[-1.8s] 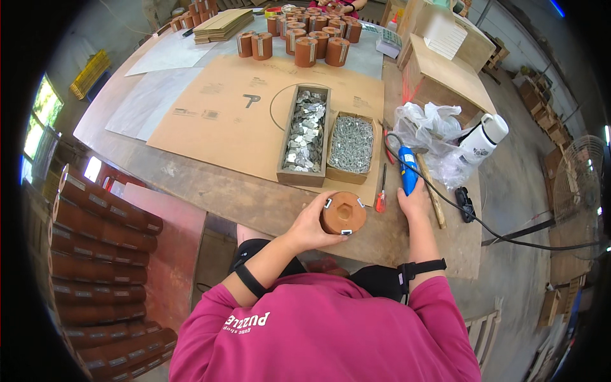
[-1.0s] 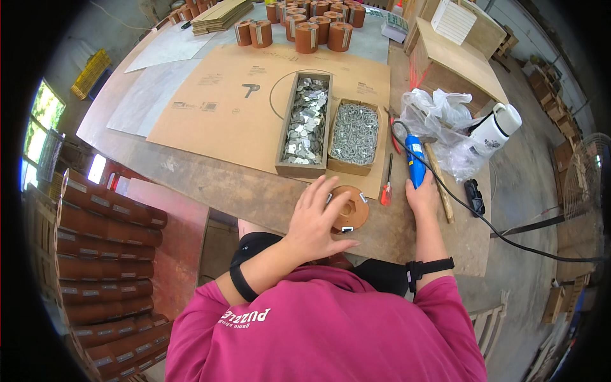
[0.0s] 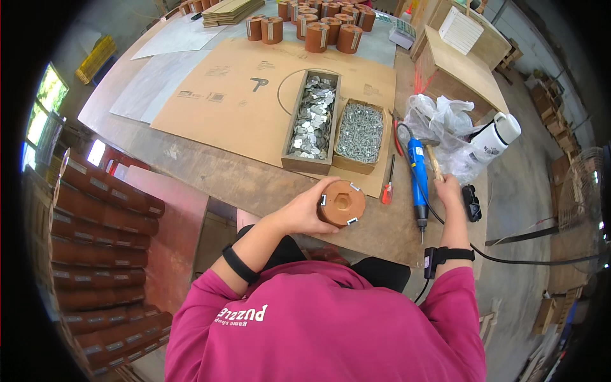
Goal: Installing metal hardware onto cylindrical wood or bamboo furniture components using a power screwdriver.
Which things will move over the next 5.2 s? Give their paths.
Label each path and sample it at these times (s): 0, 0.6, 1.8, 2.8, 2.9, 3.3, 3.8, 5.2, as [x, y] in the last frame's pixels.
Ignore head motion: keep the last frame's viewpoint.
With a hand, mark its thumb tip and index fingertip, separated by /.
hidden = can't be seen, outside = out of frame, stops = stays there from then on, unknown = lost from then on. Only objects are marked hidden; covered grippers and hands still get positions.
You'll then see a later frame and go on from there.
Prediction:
blue power screwdriver: [418, 179] [418, 179] [418, 179] [418, 179] [418, 179] [418, 179] [418, 179] [413, 164]
wooden-handled hammer: [437, 172] [370, 207] [361, 210] [360, 210] [364, 210] [444, 174] [435, 169] [436, 181]
left hand: [338, 232]/[336, 177] [350, 229]/[322, 182] [351, 230]/[331, 187] [351, 229]/[332, 187] [352, 229]/[332, 187] [346, 231]/[329, 187] [334, 231]/[325, 193] [314, 141]/[312, 130]
right hand: [435, 180]/[441, 178] [396, 236]/[401, 205] [379, 249]/[382, 216] [379, 244]/[384, 211] [379, 241]/[383, 209] [440, 185]/[447, 171] [431, 174]/[435, 169] [406, 179]/[427, 169]

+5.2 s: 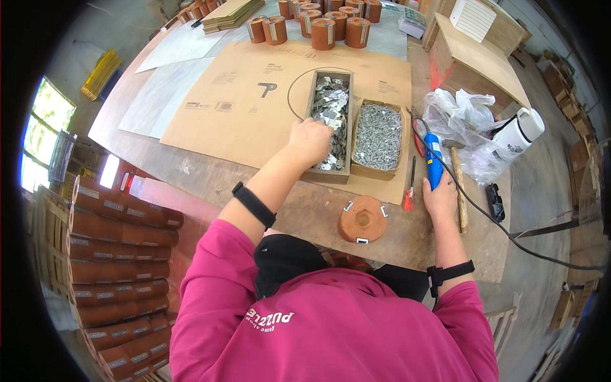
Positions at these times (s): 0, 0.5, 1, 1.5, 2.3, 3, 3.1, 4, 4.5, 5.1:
blue power screwdriver: [434, 165] [435, 165] [433, 165] [433, 165] [433, 166] [432, 166] [432, 165] [433, 164] [476, 182] [476, 268]
small silver screw: hidden hidden hidden hidden hidden hidden hidden hidden [356, 228] [366, 254]
left hand: [330, 148]/[327, 136] [330, 152]/[326, 142] [325, 148]/[323, 140] [349, 199]/[354, 192] [359, 245]/[364, 229] [359, 245]/[365, 225] [367, 235]/[374, 210] [385, 146]/[380, 141] [348, 226]/[352, 223] [356, 257]/[359, 252]

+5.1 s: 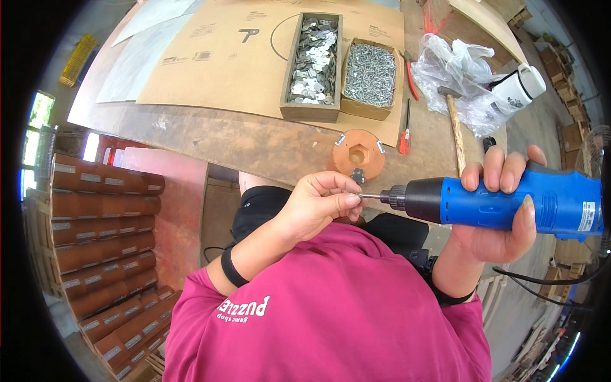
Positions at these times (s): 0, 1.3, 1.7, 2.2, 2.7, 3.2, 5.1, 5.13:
blue power screwdriver: [501, 202] [476, 131] [465, 118] [461, 113] [467, 126] [493, 137] [472, 164] [472, 165]
small metal plate: [358, 176] [358, 177] [361, 179] [361, 180] [360, 178] [345, 125] stops
small silver screw: [362, 196] [346, 167] [341, 166] [341, 165] hidden hidden hidden hidden
left hand: [350, 199]/[354, 193] [363, 191]/[364, 160] [364, 191]/[360, 166] [365, 191]/[359, 169] [361, 191]/[357, 164] [190, 249]/[192, 259] [249, 162]/[244, 148] [278, 158]/[272, 141]
right hand: [531, 218]/[536, 137] [411, 133]/[441, 77] [392, 123]/[422, 72] [391, 121]/[418, 71] [388, 135]/[417, 74] [408, 145]/[436, 83] [437, 157]/[463, 140] [436, 157]/[463, 141]

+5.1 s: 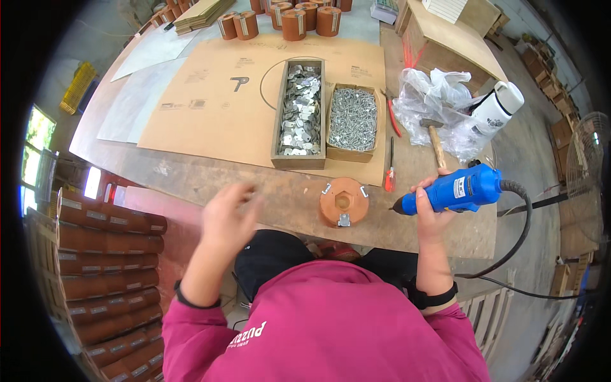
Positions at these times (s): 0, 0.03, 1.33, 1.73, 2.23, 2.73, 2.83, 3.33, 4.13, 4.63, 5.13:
brown wooden cylinder: [344, 202] [344, 202] [346, 197] [349, 195] [340, 186] [340, 186] [340, 186] [340, 186] [348, 191] stops
small metal plate: hidden hidden hidden hidden hidden hidden [306, 140] [336, 199] [348, 209] stops
left hand: [247, 207]/[241, 195] [272, 204]/[266, 189] [335, 225]/[344, 199] [355, 219]/[343, 197] [330, 183]/[337, 157] [304, 135]/[302, 132] [308, 140]/[305, 137] [327, 210]/[336, 201] [347, 220]/[347, 198] [345, 220]/[346, 200] [359, 133]/[358, 123]

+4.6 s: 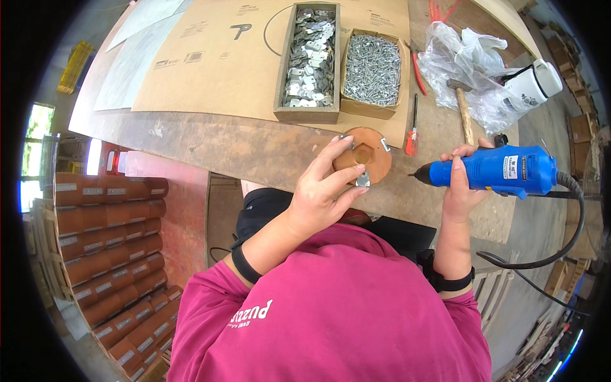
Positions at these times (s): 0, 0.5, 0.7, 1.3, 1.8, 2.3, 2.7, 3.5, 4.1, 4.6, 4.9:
blue power screwdriver: [491, 171] [479, 167] [476, 161] [480, 168] [518, 234] [513, 238] [513, 241] [496, 185] [496, 179] [494, 158] [494, 136]
small silver screw: hidden hidden hidden hidden [366, 210] [363, 217] [367, 219] [347, 184] stops
left hand: [358, 190]/[361, 167] [379, 90]/[378, 78] [370, 92]/[367, 83] [371, 119]/[371, 111] [360, 214]/[365, 204] [359, 219]/[364, 212] [361, 227]/[366, 219] [363, 200]/[369, 169] [366, 200]/[372, 170] [367, 192]/[369, 159] [369, 188]/[367, 165]
right hand: [453, 157]/[482, 140] [434, 160]/[466, 137] [426, 157]/[460, 132] [435, 161]/[468, 136] [548, 261]/[566, 162] [535, 268]/[559, 160] [526, 279]/[559, 157] [459, 185]/[499, 86] [438, 178]/[483, 75] [421, 157]/[457, 81] [418, 136]/[450, 75]

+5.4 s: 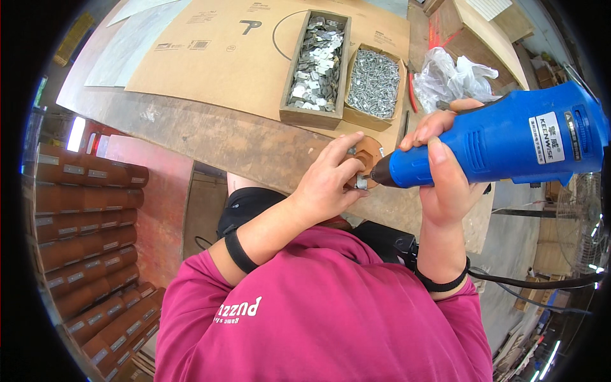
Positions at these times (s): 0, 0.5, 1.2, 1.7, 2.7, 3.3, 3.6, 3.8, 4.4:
brown wooden cylinder: [362, 160] [364, 163] [349, 162] [360, 156] [368, 160] stops
blue power screwdriver: [489, 143] [501, 177] [473, 184] stops
small metal plate: [351, 150] [351, 150] [362, 146] [379, 151] stops
small metal plate: [361, 182] [360, 183] [327, 153] [347, 137] stops
left hand: [361, 191]/[361, 171] [360, 192]/[361, 170] [323, 183]/[344, 158] [357, 187]/[357, 157] [312, 95]/[310, 84] [346, 115]/[352, 111] [356, 173]/[360, 168] [353, 176]/[361, 171] [355, 186]/[359, 169]
right hand: [430, 140]/[457, 98] [477, 168]/[494, 122] [445, 170]/[469, 160] [446, 171]/[468, 161] [441, 171]/[466, 158] stops

